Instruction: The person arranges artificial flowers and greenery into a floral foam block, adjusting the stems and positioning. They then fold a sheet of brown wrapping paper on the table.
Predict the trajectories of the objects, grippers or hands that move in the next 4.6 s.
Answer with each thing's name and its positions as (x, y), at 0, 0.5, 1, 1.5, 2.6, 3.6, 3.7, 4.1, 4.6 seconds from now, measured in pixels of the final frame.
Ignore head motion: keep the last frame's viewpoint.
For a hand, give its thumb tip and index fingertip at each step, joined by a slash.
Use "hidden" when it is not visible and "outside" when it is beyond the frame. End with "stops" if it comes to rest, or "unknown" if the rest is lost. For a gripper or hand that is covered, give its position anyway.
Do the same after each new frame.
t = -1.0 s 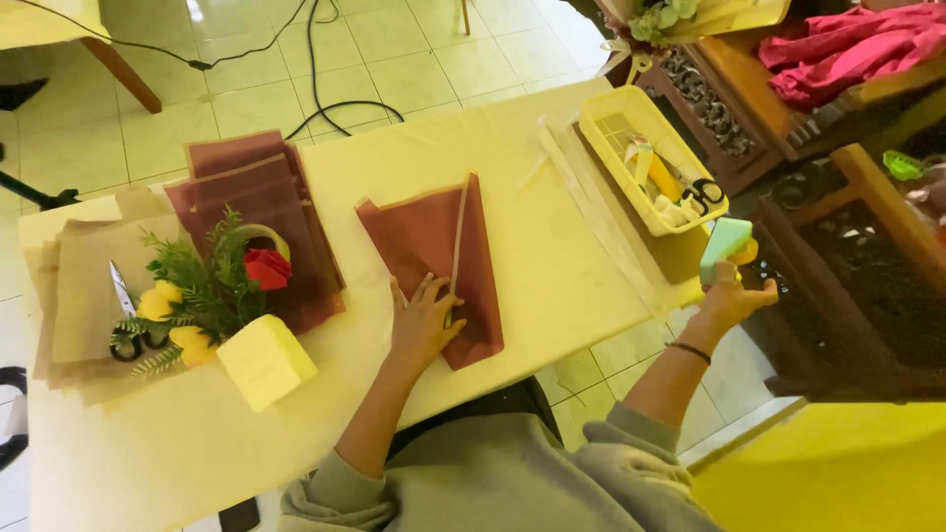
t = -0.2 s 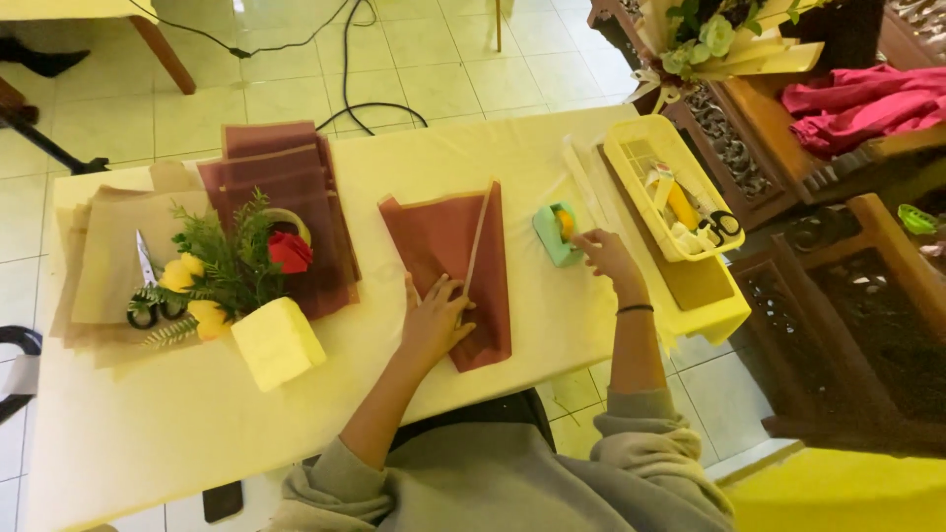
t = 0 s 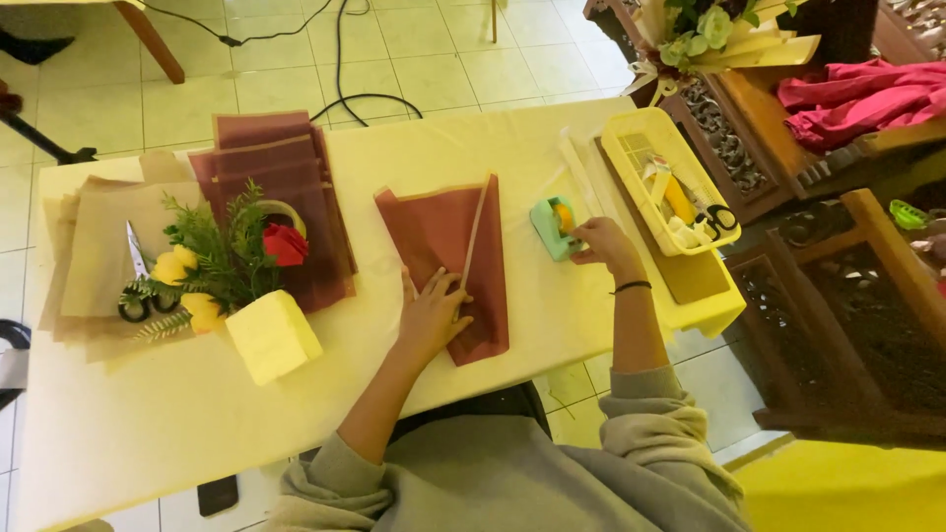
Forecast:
right hand: (572, 231)/(575, 234) (578, 242)/(583, 250) (575, 247)/(574, 260) (538, 271)/(541, 279) (464, 287)/(475, 304) (577, 235)/(578, 243) (576, 243)/(577, 249) (577, 250)/(578, 252) (528, 295)/(548, 285)

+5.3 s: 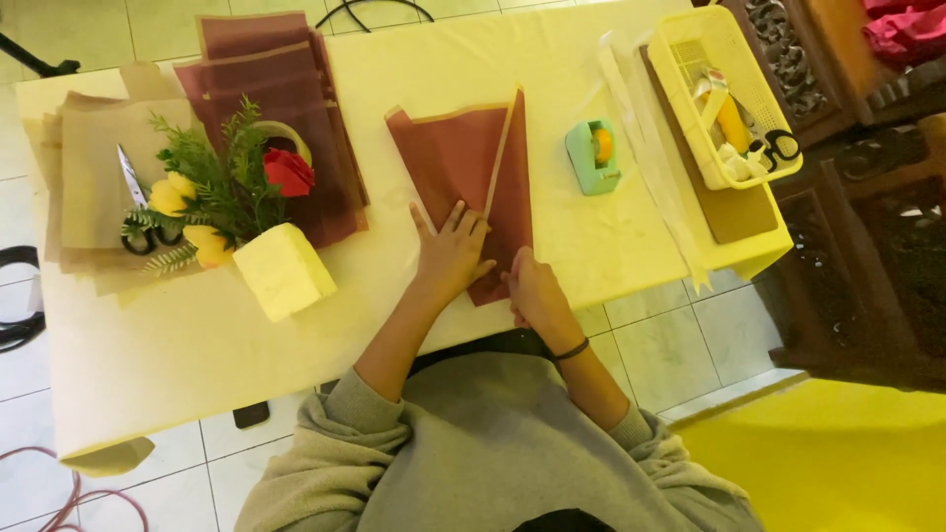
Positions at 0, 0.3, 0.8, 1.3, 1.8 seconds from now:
left hand: (489, 263)/(482, 232) (488, 263)/(482, 231) (489, 264)/(483, 234) (490, 266)/(486, 236) (497, 257)/(466, 211)
right hand: (507, 276)/(516, 277) (534, 294)/(546, 293) (507, 284)/(536, 229) (499, 280)/(532, 218) (503, 256)/(552, 214)

